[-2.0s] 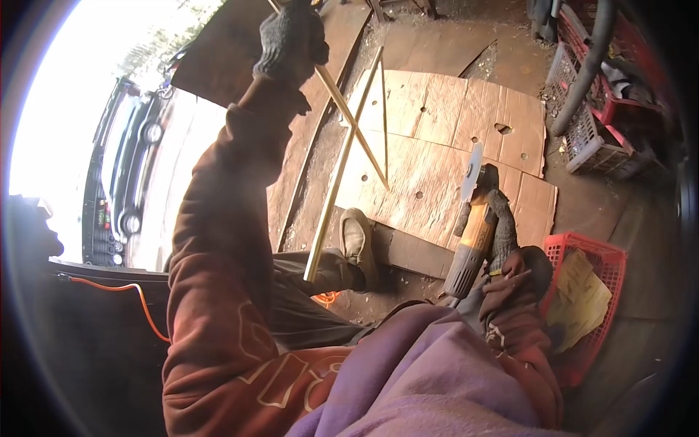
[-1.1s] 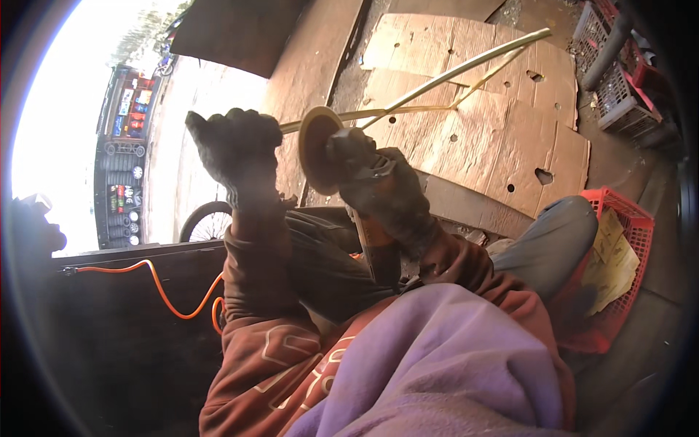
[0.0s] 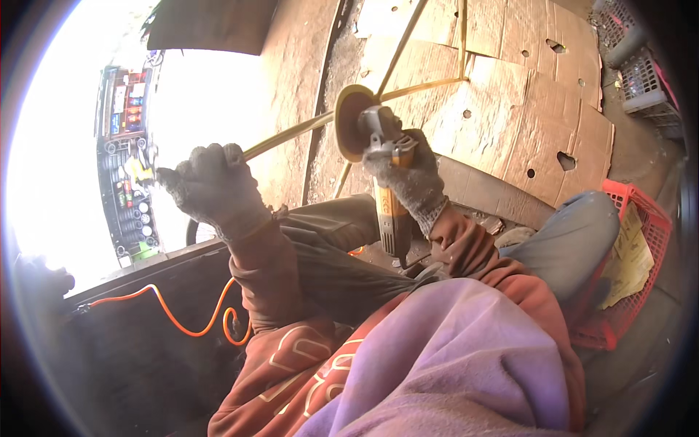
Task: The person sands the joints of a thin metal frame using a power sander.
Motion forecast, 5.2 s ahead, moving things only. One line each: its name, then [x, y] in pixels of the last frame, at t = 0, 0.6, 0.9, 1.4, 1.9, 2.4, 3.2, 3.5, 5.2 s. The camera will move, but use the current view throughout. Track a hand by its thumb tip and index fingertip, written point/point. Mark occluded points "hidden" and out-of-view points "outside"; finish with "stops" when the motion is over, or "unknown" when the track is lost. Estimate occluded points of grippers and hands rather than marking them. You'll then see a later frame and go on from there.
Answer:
yellow and black power sander: [388, 175] [390, 187] [379, 194] [362, 209] [357, 215] [384, 197] [401, 190] [356, 223] [413, 163]
thin gold metal frame: [380, 97] [364, 95] [373, 99] [375, 113] [390, 108] [386, 107] [403, 106] [393, 107] [425, 65]
left hand: [182, 173]/[196, 181] [186, 127]/[216, 144] [205, 129]/[219, 152] [207, 152]/[237, 174] [221, 155]/[230, 185] [197, 150]/[229, 140] [146, 190]/[203, 108] [139, 183]/[204, 96] [215, 26]/[229, 16]
right hand: [360, 173]/[367, 147] [366, 181]/[380, 149] [353, 192]/[365, 156] [340, 203]/[357, 168] [347, 194]/[358, 173] [360, 183]/[368, 163] [378, 180]/[392, 155] [345, 212]/[358, 171] [400, 139]/[395, 133]

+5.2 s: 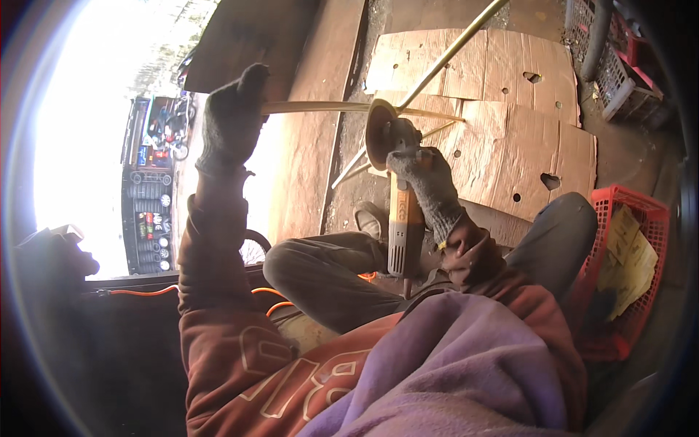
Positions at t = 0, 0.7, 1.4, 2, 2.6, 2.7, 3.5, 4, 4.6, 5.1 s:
yellow and black power sander: [402, 188] [410, 214] [385, 219] [401, 208] [374, 221] [407, 203] [394, 207] [413, 197] [447, 207] [390, 228]
thin gold metal frame: [400, 109] [385, 138] [367, 154] [373, 141] [382, 137] [382, 135] [388, 133] [389, 130] [407, 101] [408, 133]
left hand: [261, 81]/[269, 75] [193, 199]/[226, 144] [200, 239]/[220, 179] [199, 219]/[224, 147] [191, 215]/[228, 139] [190, 213]/[229, 136] [189, 189]/[236, 122] [190, 178]/[238, 117] [218, 64]/[244, 46] [251, 143]/[249, 118]
right hand: [392, 170]/[387, 165] [399, 206]/[408, 180] [369, 215]/[375, 187] [380, 202]/[389, 181] [360, 210]/[371, 184] [385, 191]/[396, 172] [376, 202]/[384, 175] [396, 180]/[404, 165] [447, 186]/[448, 169] [373, 215]/[376, 195]

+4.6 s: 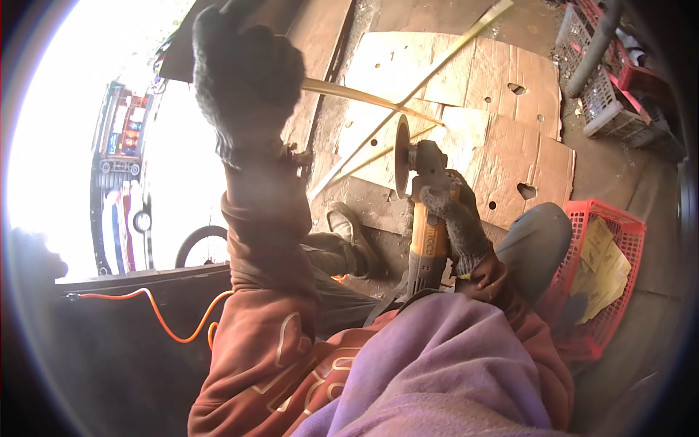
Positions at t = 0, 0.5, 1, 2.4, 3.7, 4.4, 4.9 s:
yellow and black power sander: [429, 216] [372, 236] [398, 217] [452, 278] [535, 273] [572, 317] [567, 327]
thin gold metal frame: [398, 107] [399, 141] [397, 139] [366, 208] [413, 174] [414, 143] [394, 113]
left hand: [203, 50]/[232, 33] [233, 142]/[232, 113] [263, 144]/[231, 113] [321, 278]/[340, 281] [405, 178]/[419, 178] [420, 138]/[426, 146] [408, 97]/[409, 130]
right hand: [431, 196]/[432, 178] [356, 222]/[358, 201] [385, 199]/[389, 185] [440, 283]/[452, 233] [553, 263]/[531, 252] [607, 309]/[592, 286] [607, 321]/[595, 297]

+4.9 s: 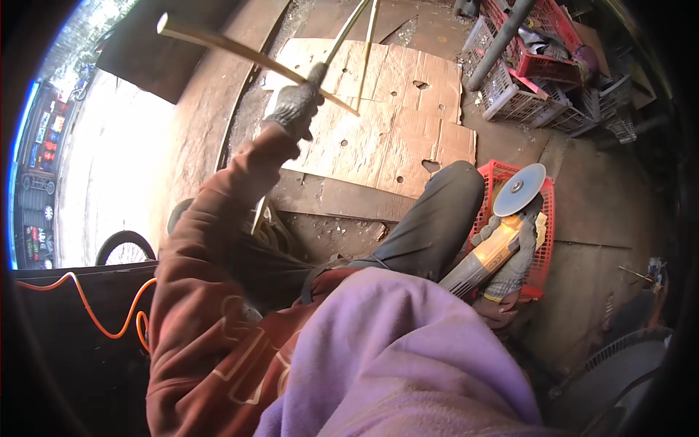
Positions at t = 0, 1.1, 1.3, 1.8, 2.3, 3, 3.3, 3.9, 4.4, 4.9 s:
yellow and black power sander: [497, 243] [340, 178] [303, 172] [289, 180] [306, 176] [290, 179] [304, 174] [321, 173] [322, 170] [302, 175]
thin gold metal frame: [313, 85] [313, 99] [320, 107] [316, 112] [317, 110] [317, 107] [318, 113] [322, 105] [322, 108] [318, 111]
left hand: [328, 69]/[324, 103] [168, 55]/[195, 50] [162, 74]/[190, 72] [180, 100]/[193, 107] [159, 104]/[183, 113] [165, 97]/[186, 112] [164, 100]/[182, 115] [170, 95]/[186, 124] [164, 109]/[177, 114] [171, 107]/[187, 110]
right hand: [534, 224]/[513, 212] [334, 162]/[339, 147] [281, 166]/[298, 146] [275, 173]/[288, 150] [290, 166]/[298, 146] [278, 176]/[289, 149] [285, 167]/[297, 144] [305, 154]/[309, 144] [304, 150]/[310, 139] [287, 164]/[294, 144]

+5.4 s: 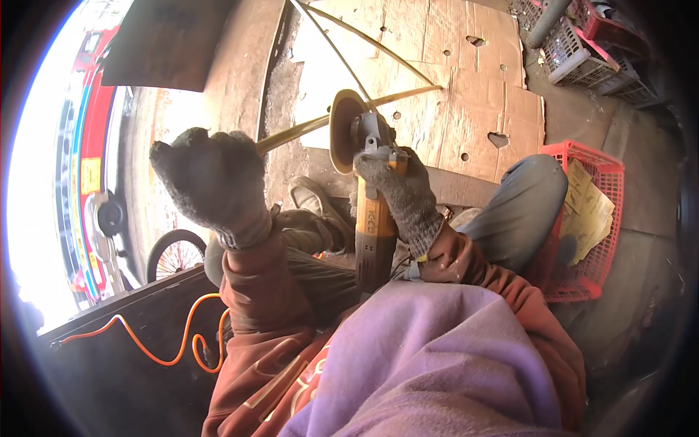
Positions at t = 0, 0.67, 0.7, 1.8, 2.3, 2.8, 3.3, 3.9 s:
yellow and black power sander: [375, 194] [386, 209] [386, 210] [370, 201] [376, 204] [381, 204] [406, 193] [389, 210]
thin gold metal frame: [372, 104] [378, 107] [378, 107] [371, 106] [377, 108] [377, 107] [359, 123] [366, 114]
left hand: [154, 153]/[195, 158] [159, 170]/[201, 189] [157, 169]/[204, 191] [162, 147]/[205, 164] [161, 155]/[215, 178] [163, 174]/[226, 205] [181, 188]/[254, 196] [171, 168]/[221, 186]
right hand: [364, 164]/[367, 153] [388, 160]/[378, 159] [389, 163]/[379, 161] [359, 170]/[358, 170] [376, 170]/[365, 174] [391, 162]/[379, 169] [419, 133]/[401, 147] [376, 179]/[368, 176]

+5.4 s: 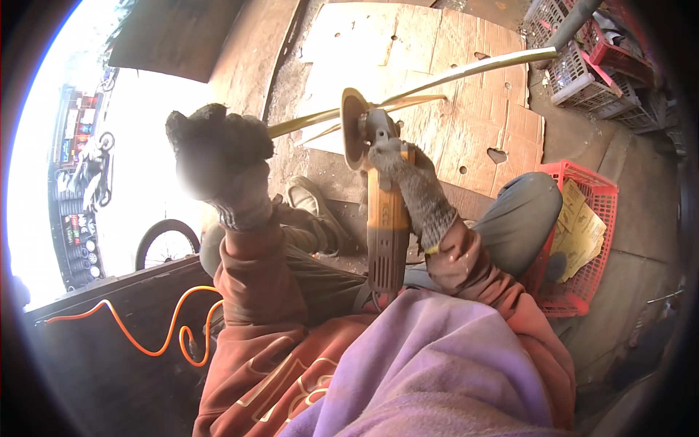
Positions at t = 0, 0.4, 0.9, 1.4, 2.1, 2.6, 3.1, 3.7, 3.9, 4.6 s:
yellow and black power sander: [387, 197] [390, 198] [392, 196] [345, 209] [388, 188] [394, 182] [402, 175] [372, 184] [383, 189] [381, 194]
thin gold metal frame: [382, 105] [388, 103] [390, 102] [374, 103] [386, 98] [387, 94] [400, 90] [390, 94] stops
left hand: [175, 123]/[212, 138] [170, 124]/[217, 153] [169, 129]/[220, 159] [180, 120]/[206, 130] [192, 111]/[209, 116] [183, 103]/[212, 118] [183, 96]/[215, 122] [179, 103]/[219, 141] [180, 115]/[194, 115] [185, 109]/[215, 139]
right hand: [376, 162]/[371, 152] [384, 164]/[378, 159] [387, 162]/[384, 160] [337, 194]/[346, 172] [369, 167]/[372, 155] [379, 157]/[386, 145] [383, 155]/[396, 136] [361, 166]/[368, 147] [375, 163]/[375, 150] [380, 162]/[375, 156]

